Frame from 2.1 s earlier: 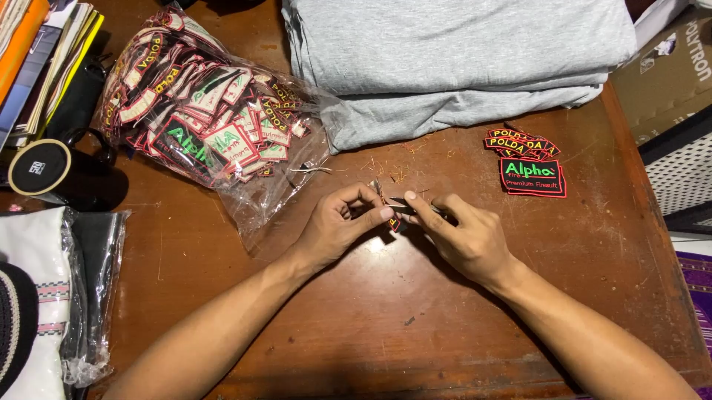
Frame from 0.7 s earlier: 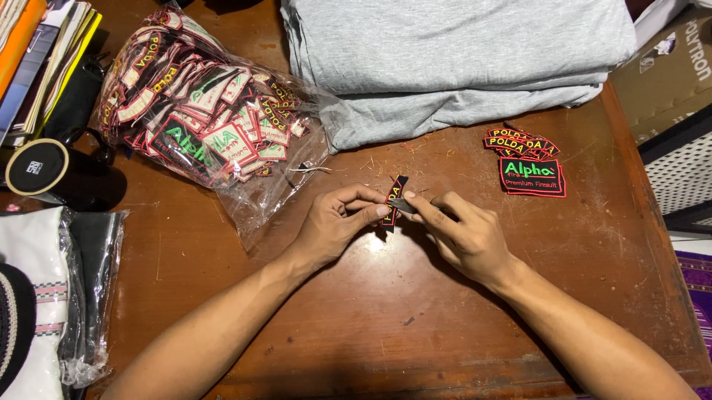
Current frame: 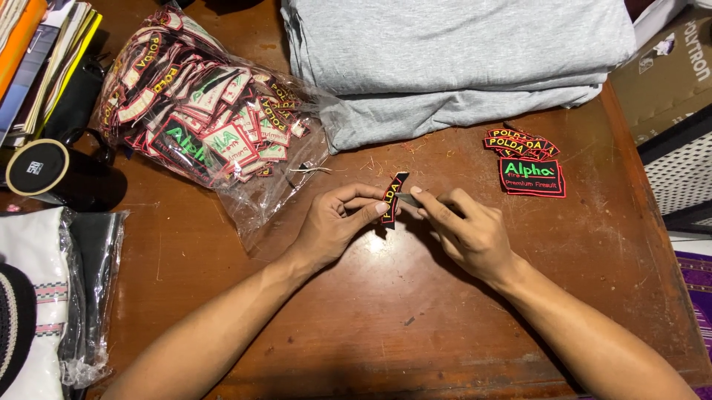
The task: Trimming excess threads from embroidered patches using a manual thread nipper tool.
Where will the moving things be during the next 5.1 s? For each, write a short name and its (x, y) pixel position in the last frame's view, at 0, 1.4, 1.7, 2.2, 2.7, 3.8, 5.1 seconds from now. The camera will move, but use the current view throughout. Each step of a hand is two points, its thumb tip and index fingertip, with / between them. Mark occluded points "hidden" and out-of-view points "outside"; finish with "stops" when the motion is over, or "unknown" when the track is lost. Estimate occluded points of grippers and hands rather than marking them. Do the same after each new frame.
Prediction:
yellow-handled thread nipper: (414, 202) (410, 207) (410, 207) (421, 194) (447, 210) (453, 208) (457, 208)
left hand: (389, 208)/(393, 194) (388, 210)/(392, 196) (388, 210)/(392, 196) (389, 208)/(392, 193) (386, 203)/(394, 195) (391, 206)/(394, 188) (378, 196)/(374, 175)
right hand: (428, 214)/(416, 196) (423, 218)/(412, 200) (423, 218)/(412, 201) (431, 204)/(422, 189) (417, 221)/(425, 176) (417, 202)/(413, 203) (422, 201)/(419, 196)

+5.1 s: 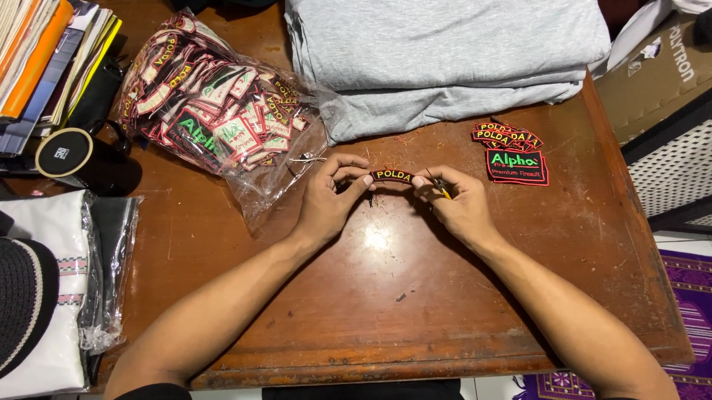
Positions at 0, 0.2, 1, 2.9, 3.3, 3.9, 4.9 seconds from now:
yellow-handled thread nipper: (441, 187) (437, 191) (459, 186) (436, 196) (436, 196) (438, 197) (444, 194)
curved POLDA patch: (393, 176) (390, 185) (413, 172) (489, 138) stops
rectangular Alpha patch: hidden hidden hidden hidden hidden (301, 136) (393, 189)
left hand: (369, 176)/(366, 158) (372, 176)/(375, 162) (376, 179)/(378, 180) (231, 129)/(239, 121) (281, 122)/(273, 125) (268, 134)/(268, 116) (366, 179)/(368, 165)
right hand: (409, 181)/(406, 177) (401, 191)/(399, 185) (422, 177)/(418, 175) (428, 183)/(433, 188) (428, 184)/(433, 189) (428, 185)/(433, 189) (412, 198)/(411, 203)

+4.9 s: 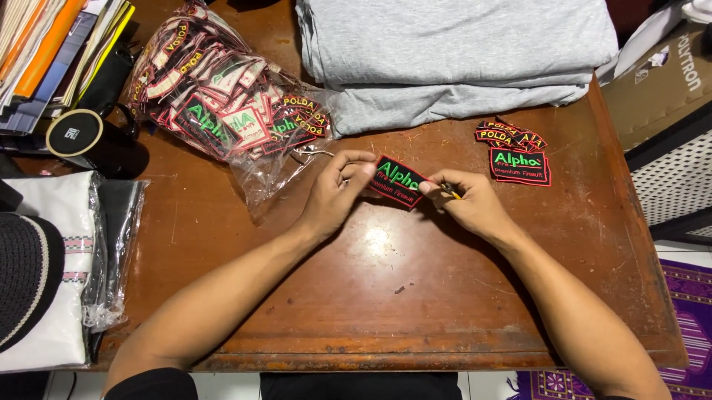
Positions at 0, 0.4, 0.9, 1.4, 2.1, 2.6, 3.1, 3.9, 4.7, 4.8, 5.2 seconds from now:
yellow-handled thread nipper: (447, 189) (462, 178) (461, 173) (448, 185) (450, 185) (453, 180) (451, 186) (448, 194) (445, 194) (453, 191) (457, 185)
rectangular Alpha patch: (397, 182) (399, 183) (403, 178) (398, 174) (401, 176) (407, 173) (405, 180) (402, 193) (395, 204) stops
left hand: (372, 171)/(374, 158) (379, 181)/(386, 175) (379, 180)/(387, 172) (375, 174)/(382, 167) (378, 175)/(378, 172) (343, 144)/(351, 151) (382, 175)/(377, 173) (377, 172)/(383, 167) (388, 192)/(390, 194) stops
right hand: (415, 191)/(415, 196) (431, 175)/(430, 177) (432, 169)/(429, 180) (419, 187)/(423, 195) (421, 183)/(424, 191) (425, 178)/(428, 188) (421, 185)/(425, 192) (410, 194)/(413, 195) (419, 184)/(417, 188) (425, 174)/(421, 180) (426, 179)/(423, 167)

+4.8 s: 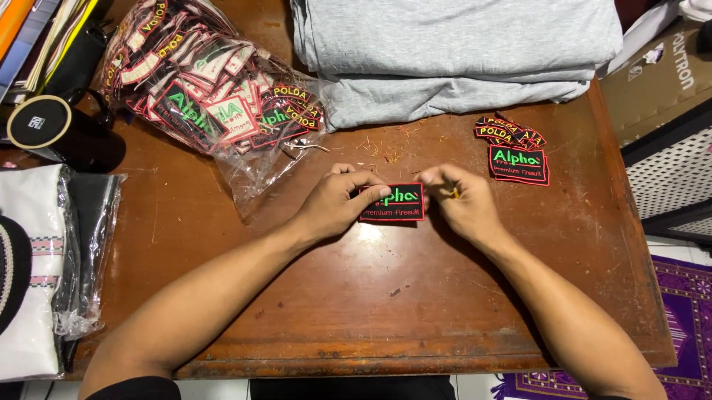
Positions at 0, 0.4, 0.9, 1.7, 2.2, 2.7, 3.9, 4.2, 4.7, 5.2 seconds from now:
yellow-handled thread nipper: (453, 191) (457, 185) (443, 196) (445, 189) (444, 189) (442, 198) (423, 175) (419, 176) stops
rectangular Alpha patch: (392, 203) (391, 199) (390, 199) (391, 195) (389, 194) (381, 198) (367, 186) stops
left hand: (385, 191)/(386, 192) (383, 189)/(384, 190) (372, 171)/(378, 153) (361, 166)/(369, 143) (361, 167)/(374, 144) (385, 194)/(385, 187) (380, 179)/(384, 167) stops
right hand: (424, 173)/(419, 179) (425, 178)/(421, 166) (417, 185)/(415, 197) (418, 180)/(416, 191) (415, 182)/(412, 192) (412, 190)/(407, 195) (415, 185)/(407, 162) stops

